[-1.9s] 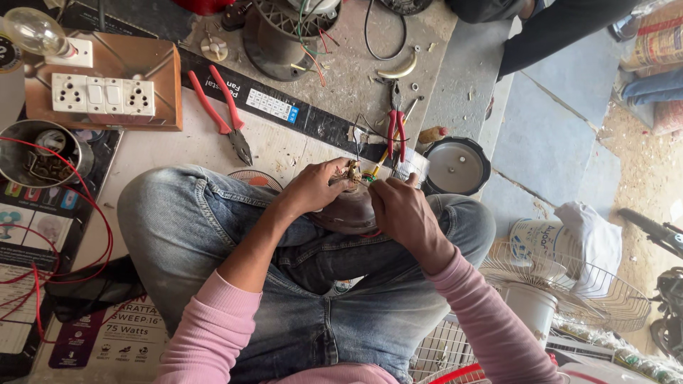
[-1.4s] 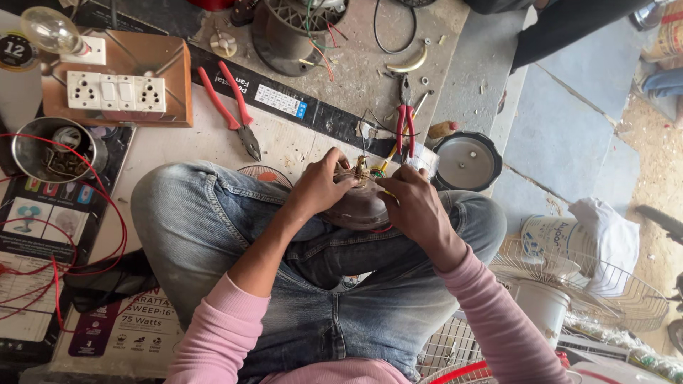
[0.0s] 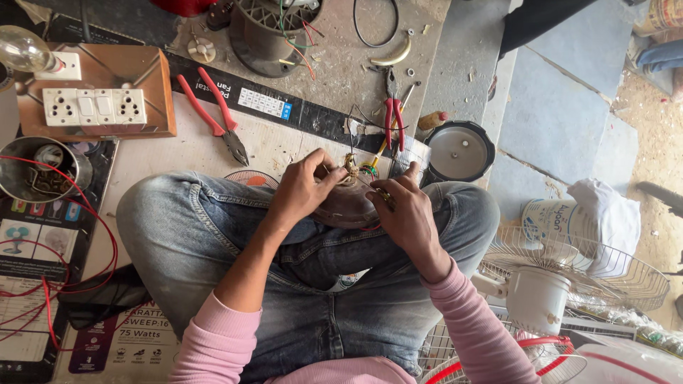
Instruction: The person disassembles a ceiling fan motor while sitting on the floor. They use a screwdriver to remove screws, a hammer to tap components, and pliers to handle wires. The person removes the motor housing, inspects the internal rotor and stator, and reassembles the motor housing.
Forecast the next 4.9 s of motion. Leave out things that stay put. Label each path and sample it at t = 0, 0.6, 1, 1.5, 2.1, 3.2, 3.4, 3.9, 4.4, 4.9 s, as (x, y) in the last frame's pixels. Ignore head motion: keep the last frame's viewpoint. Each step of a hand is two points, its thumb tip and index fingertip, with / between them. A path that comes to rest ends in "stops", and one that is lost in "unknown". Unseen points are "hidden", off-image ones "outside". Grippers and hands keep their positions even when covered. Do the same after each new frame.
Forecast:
brown ceiling fan motor: (348, 199) (347, 200) (347, 201) (347, 200) (346, 200) (345, 196) (347, 194) (312, 127) stops
small yellow screwdriver: (378, 192) (377, 192) (361, 183) (360, 180) (364, 180) (383, 265) (372, 249) (337, 192) (362, 166) (387, 140)
left hand: (345, 170)/(332, 169) (334, 170)/(338, 168) (348, 181)/(338, 178) (343, 183)/(335, 181) (340, 185)/(335, 181) (355, 167)/(332, 132) (362, 160)/(345, 155) (333, 123)/(324, 114) (320, 124)/(318, 107) (305, 144)/(296, 146)
right hand: (370, 194)/(375, 182) (368, 193)/(373, 182) (368, 191)/(367, 185) (375, 198)/(366, 185) (369, 189)/(371, 183) (385, 228)/(369, 210) (378, 212)/(362, 197) (344, 160)/(331, 155) (355, 135)/(354, 118) (388, 106)/(388, 98)

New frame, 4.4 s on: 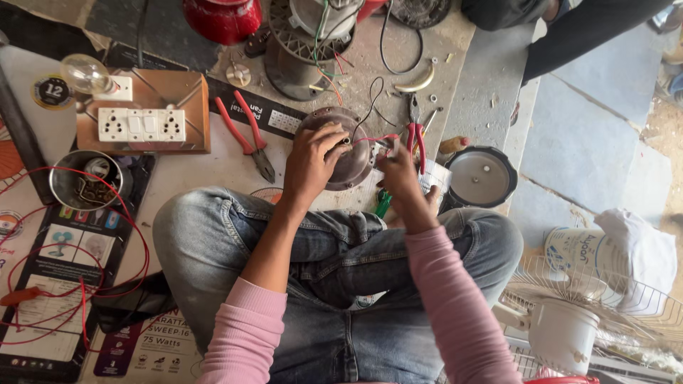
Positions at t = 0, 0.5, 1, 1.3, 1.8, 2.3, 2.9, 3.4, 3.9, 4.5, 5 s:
small yellow screwdriver: (383, 188) (409, 164) (380, 195) (376, 193) (370, 176) (378, 174) (364, 201) (354, 181) (353, 180) (353, 176) (356, 174)
white capacitor with short leads: hidden hidden (215, 194) (212, 189) (206, 182) (201, 175) stops
left hand: (346, 147)/(344, 131) (329, 165)/(321, 166) (226, 166)/(211, 142) (209, 173)/(236, 167) (231, 154)/(239, 149) (357, 152)/(346, 121) (338, 155)/(347, 127) stops
right hand: (377, 157)/(377, 141) (411, 131)/(411, 123) (382, 173)/(402, 171) (375, 173)/(379, 161) (359, 185)/(377, 157) (391, 165)/(400, 158) (373, 185)/(370, 169) (357, 166)/(348, 156) (356, 166)/(347, 157) (348, 161)/(346, 159) (363, 159)/(351, 162)

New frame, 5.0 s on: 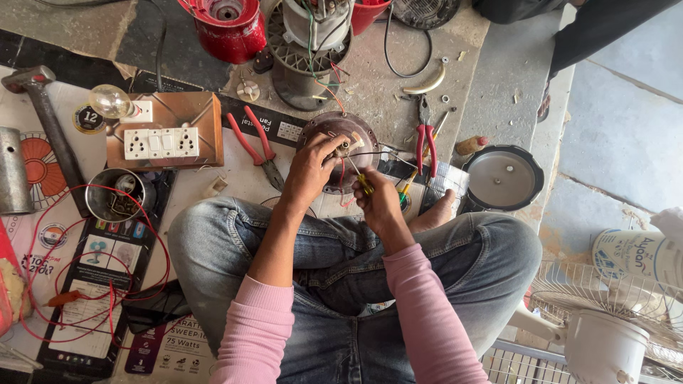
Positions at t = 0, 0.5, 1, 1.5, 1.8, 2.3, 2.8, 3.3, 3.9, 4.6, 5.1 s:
white capacitor with short leads: (216, 187) (216, 187) (216, 187) (216, 187) (216, 187) (216, 187) (216, 187) (216, 187) (216, 187) (219, 187) (286, 179)
red and black wires with connector: (386, 155) (386, 155) (386, 155) (386, 155) (386, 155) (386, 155) (386, 155) (386, 159) (398, 161) (408, 89) (406, 86)
left hand: (339, 160)/(344, 135) (341, 160)/(343, 135) (341, 161)/(343, 136) (342, 161)/(344, 138) (342, 161)/(344, 139) (342, 162)/(344, 138) (342, 162)/(343, 137) (352, 171)/(351, 133) (344, 188)/(332, 146) (221, 200)/(208, 187) (274, 192)/(266, 177)
right hand: (368, 165)/(357, 168) (362, 170)/(358, 168) (363, 171)/(353, 170) (371, 174)/(362, 170) (370, 172)/(360, 169) (365, 170)/(354, 169) (369, 168)/(356, 168) (364, 189)/(362, 184) (401, 151)/(384, 142) (422, 96)/(411, 73) (342, 166)/(332, 155)

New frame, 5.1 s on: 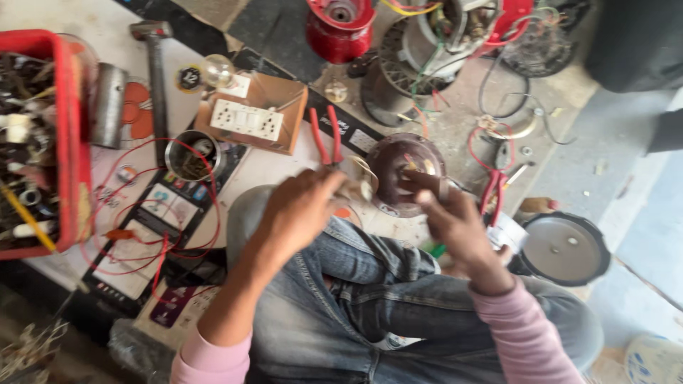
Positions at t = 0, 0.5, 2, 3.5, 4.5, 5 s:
small yellow screwdriver: hidden (438, 175) (284, 102) (271, 115) (266, 111) (267, 111)
white capacitor with short leads: (357, 190) (396, 198) (278, 112) hidden hidden hidden
left hand: (343, 200)/(340, 182) (395, 216)/(395, 207) (377, 183)/(366, 164) (379, 181)/(376, 174) (382, 185)/(381, 179) (415, 220)/(411, 224)
right hand: (418, 195)/(408, 180) (402, 179)/(401, 172) (272, 110)/(279, 104) (266, 121)/(268, 114) (260, 123)/(261, 117) (261, 123)/(262, 118)

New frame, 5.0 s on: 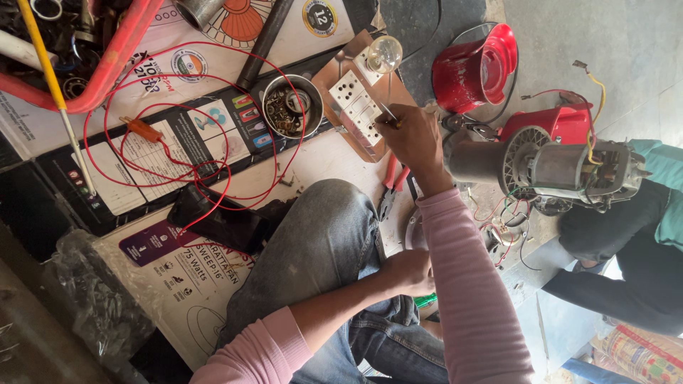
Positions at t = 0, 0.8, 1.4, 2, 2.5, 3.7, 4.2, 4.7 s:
small yellow screwdriver: (393, 118) (416, 183) (414, 189) (419, 196) (421, 204) (494, 231) (511, 277) (478, 281)
white capacitor with short leads: hidden hidden (396, 221) (390, 222) (388, 225) (434, 216) (490, 258) (477, 238)
left hand: (442, 282)/(430, 280) (420, 348)/(419, 331) (417, 341)/(413, 324) (414, 340)/(410, 327) (411, 343)/(406, 330) (411, 332)/(409, 315) (442, 253)/(437, 240) (466, 258)/(467, 243)
right hand: (380, 124)/(381, 119) (400, 191)/(404, 190) (396, 192)/(397, 190) (402, 194)/(402, 193) (397, 200)/(400, 195) (472, 220)/(466, 217) (496, 265)/(496, 260) (481, 279)/(493, 264)

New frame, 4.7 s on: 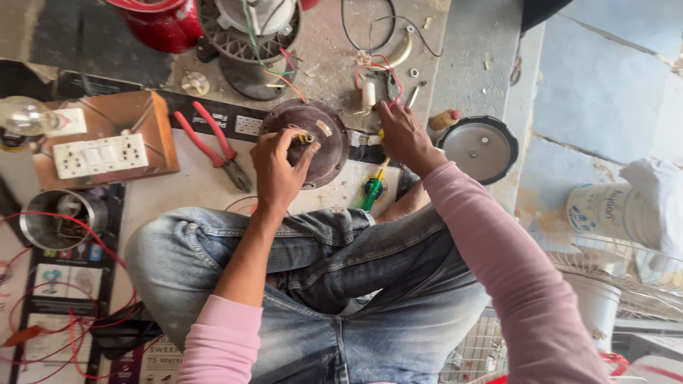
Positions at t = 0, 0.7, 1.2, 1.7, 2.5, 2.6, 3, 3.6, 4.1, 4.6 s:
brown ceiling fan motor: (304, 143) (301, 150) (300, 153) (300, 153) (304, 151) (304, 151) (308, 158) stops
small yellow screwdriver: (381, 135) (348, 173) stops
green-handled screwdriver: (375, 188) (375, 188) (375, 188) (375, 188) (374, 209) (401, 206) (466, 177) (451, 169) (454, 167) (447, 156)
left hand: (319, 147)/(306, 136) (313, 146)/(303, 136) (312, 147)/(304, 134) (311, 147)/(307, 133) (314, 148)/(312, 133) (315, 149)/(313, 135) (318, 157)/(318, 143) (320, 157)/(319, 142) (320, 156)/(318, 138) (324, 159)/(319, 143)
right hand: (386, 129)/(378, 107) (367, 204)/(355, 199) (357, 197)/(342, 195) (370, 200)/(353, 202) (381, 228)/(363, 216) (403, 223)/(390, 205) (457, 188)/(513, 168) (440, 174)/(488, 161) (435, 174)/(489, 156) (516, 143)/(487, 148)

